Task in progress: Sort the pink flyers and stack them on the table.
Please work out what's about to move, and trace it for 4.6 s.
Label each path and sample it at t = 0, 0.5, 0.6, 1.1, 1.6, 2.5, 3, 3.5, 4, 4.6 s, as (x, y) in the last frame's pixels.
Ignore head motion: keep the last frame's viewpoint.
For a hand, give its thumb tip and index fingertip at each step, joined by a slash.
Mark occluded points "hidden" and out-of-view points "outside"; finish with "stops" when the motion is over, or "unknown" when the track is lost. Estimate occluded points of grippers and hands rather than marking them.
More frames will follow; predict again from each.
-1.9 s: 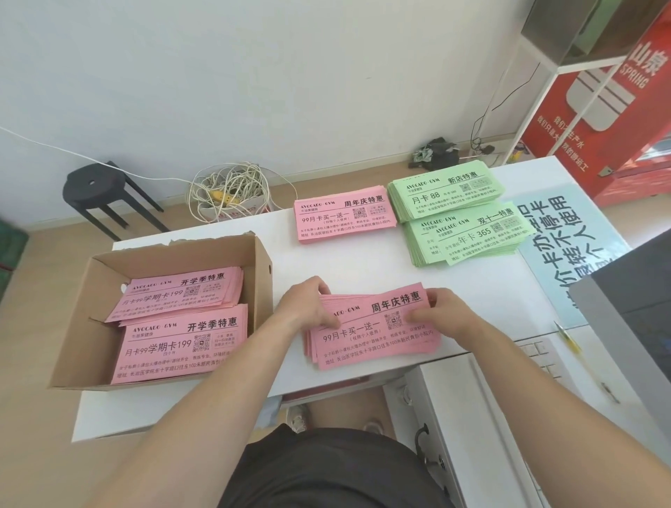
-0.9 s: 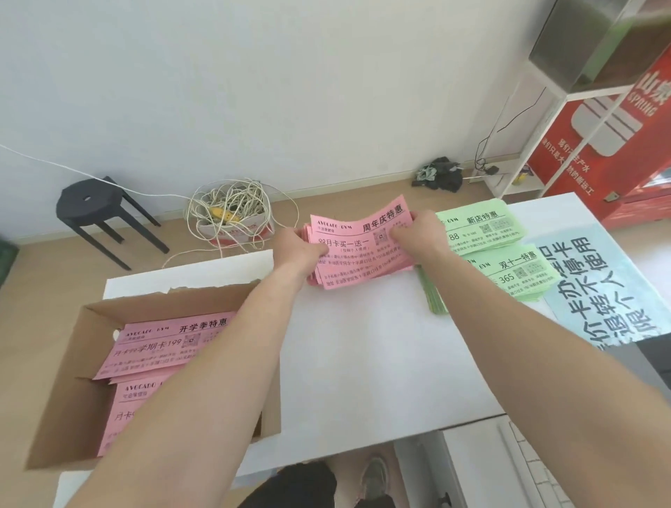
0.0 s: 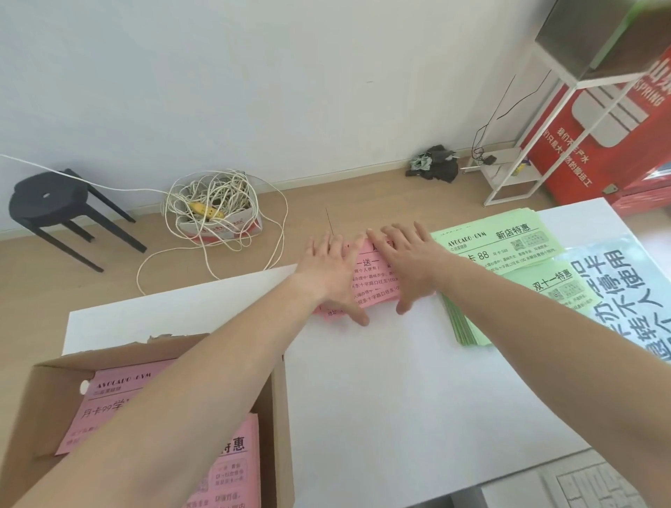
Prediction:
thin stack of pink back-to-school flyers: (121, 396) (121, 396) (121, 396) (121, 396) (121, 396) (111, 426) (85, 421) (243, 453) (445, 395) (435, 382)
left hand: (365, 323)/(359, 234) (346, 313)/(354, 239) (344, 318)/(353, 238) (348, 306)/(317, 235) (131, 466)/(126, 426) (139, 491)/(135, 427) (98, 462)/(92, 422) (190, 459)/(174, 392) (378, 380)/(375, 348) (379, 388)/(379, 360)
right hand: (397, 314)/(373, 227) (401, 305)/(373, 235) (403, 308)/(371, 233) (363, 303)/(368, 230) (213, 445)/(215, 412) (190, 393)/(205, 394) (147, 388)/(146, 360) (330, 434)/(335, 378) (487, 389)/(502, 378) (465, 392)/(468, 380)

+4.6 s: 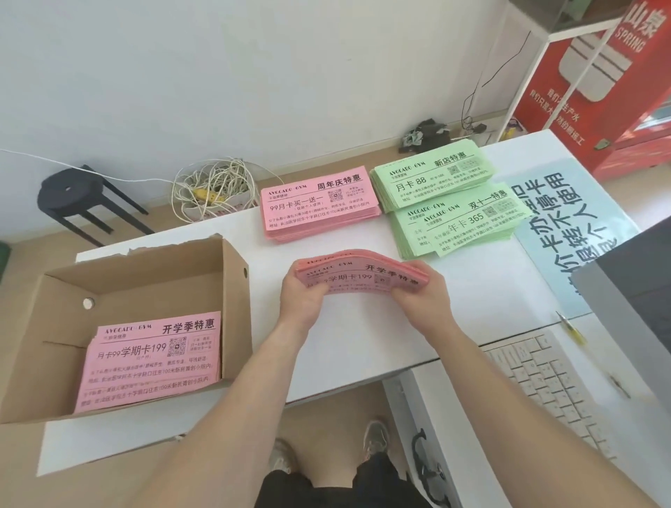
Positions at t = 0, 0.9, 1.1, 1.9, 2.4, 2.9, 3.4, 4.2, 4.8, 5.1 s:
thin stack of pink back-to-school flyers: (361, 272) (344, 299) (343, 302) (362, 301) (362, 301) (361, 303) (359, 305) (339, 258) (333, 256) (333, 256)
left hand: (322, 290)/(321, 266) (387, 296)/(384, 293) (390, 288)/(378, 290) (356, 290)/(363, 301) (355, 294)/(365, 299) (377, 303)/(379, 296) (314, 320)/(306, 291) (299, 272)/(292, 261) (277, 251)/(273, 239) (126, 310)/(136, 291)
right hand: (395, 289)/(393, 274) (388, 287)/(385, 281) (404, 307)/(383, 289) (433, 294)/(423, 306) (431, 297)/(418, 306) (400, 277)/(406, 300) (401, 296)/(407, 290) (380, 253)/(378, 230) (313, 238)/(315, 228) (169, 276)/(170, 275)

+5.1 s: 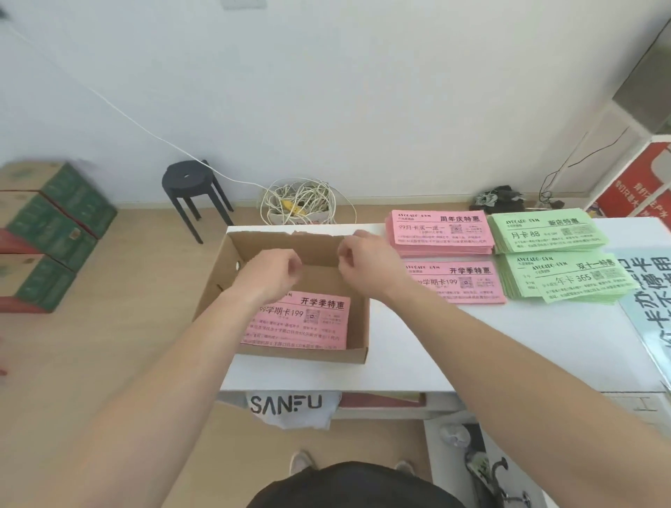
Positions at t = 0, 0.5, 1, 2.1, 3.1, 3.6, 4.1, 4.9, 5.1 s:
thick stack of pink back-to-school flyers: (296, 319) (287, 326) (284, 333) (277, 333) (492, 311) (494, 321) (500, 323) (497, 322) (501, 326)
left hand: (293, 275)/(299, 264) (279, 329)/(285, 303) (277, 337)/(281, 304) (254, 338)/(258, 316) (471, 313)/(466, 291) (469, 329)/(464, 301) (453, 325)/(451, 290) (452, 329)/(446, 297) (450, 336)/(448, 305)
right hand: (346, 256)/(341, 256) (295, 338)/(310, 310) (293, 341)/(312, 311) (294, 347)/(299, 326) (507, 333)/(519, 300) (505, 341)/(516, 313) (536, 349)/(540, 319) (517, 348)/(536, 324) (520, 352)/(539, 329)

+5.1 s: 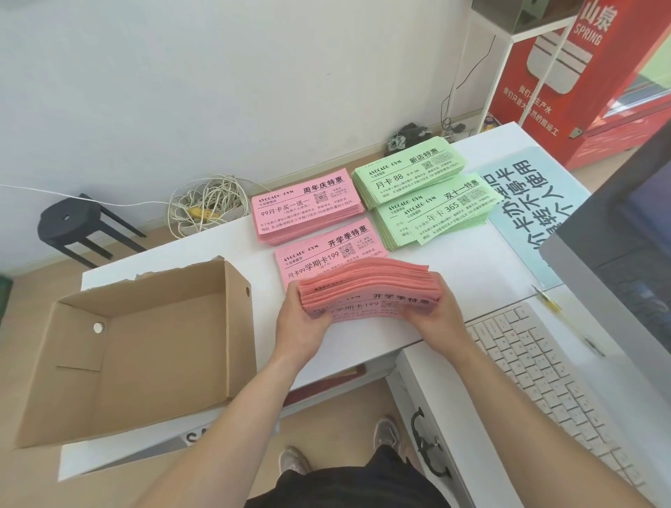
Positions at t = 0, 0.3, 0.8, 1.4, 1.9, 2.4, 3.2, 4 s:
thick stack of pink back-to-school flyers: (368, 290) (365, 299) (345, 322) (335, 333) (323, 331) (337, 330) stops
left hand: (330, 316)/(317, 285) (332, 330)/(315, 298) (310, 345)/(286, 333) (375, 302)/(352, 314) (350, 318)/(339, 310) (345, 320)/(338, 308) (356, 315)/(328, 302) (336, 319)/(334, 310)
right hand: (399, 307)/(409, 278) (397, 313)/(405, 283) (375, 330)/(382, 313) (392, 310)/(363, 306) (379, 319)/(360, 307) (415, 314)/(408, 325) (411, 317)/(400, 318) (411, 317)/(399, 313)

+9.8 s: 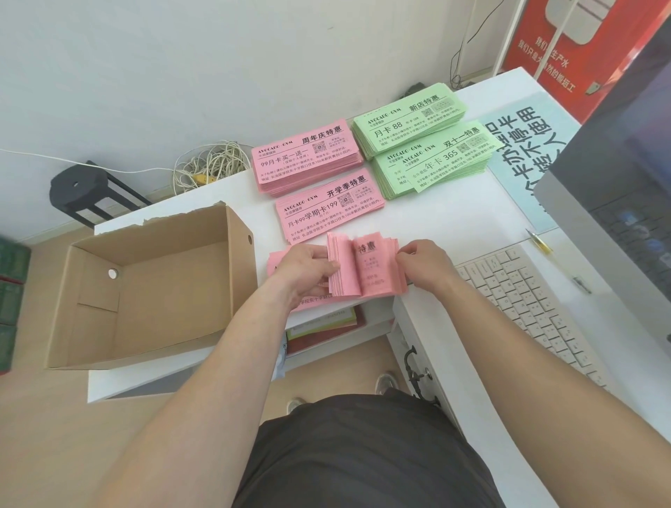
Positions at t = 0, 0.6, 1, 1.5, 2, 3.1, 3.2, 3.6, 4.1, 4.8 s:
thick stack of pink back-to-school flyers: (338, 271) (338, 270) (337, 270) (338, 272) (333, 271) (348, 245) (350, 245) (345, 248) (346, 246) (322, 194)
left hand: (335, 269)/(342, 262) (329, 267)/(345, 259) (327, 270)/(348, 262) (325, 275)/(343, 260) (336, 278)/(345, 262) (308, 262)/(308, 233) (314, 264)/(302, 229) (311, 272)/(289, 247) (313, 267)/(298, 245) (291, 212)/(291, 214)
right hand: (406, 258)/(396, 261) (405, 257)/(398, 262) (406, 259)/(401, 264) (402, 257)/(396, 262) (361, 259)/(376, 260) (379, 257)/(389, 229) (380, 257)/(389, 230) (381, 260)/(389, 231) (382, 257)/(386, 228) (349, 177)/(351, 177)

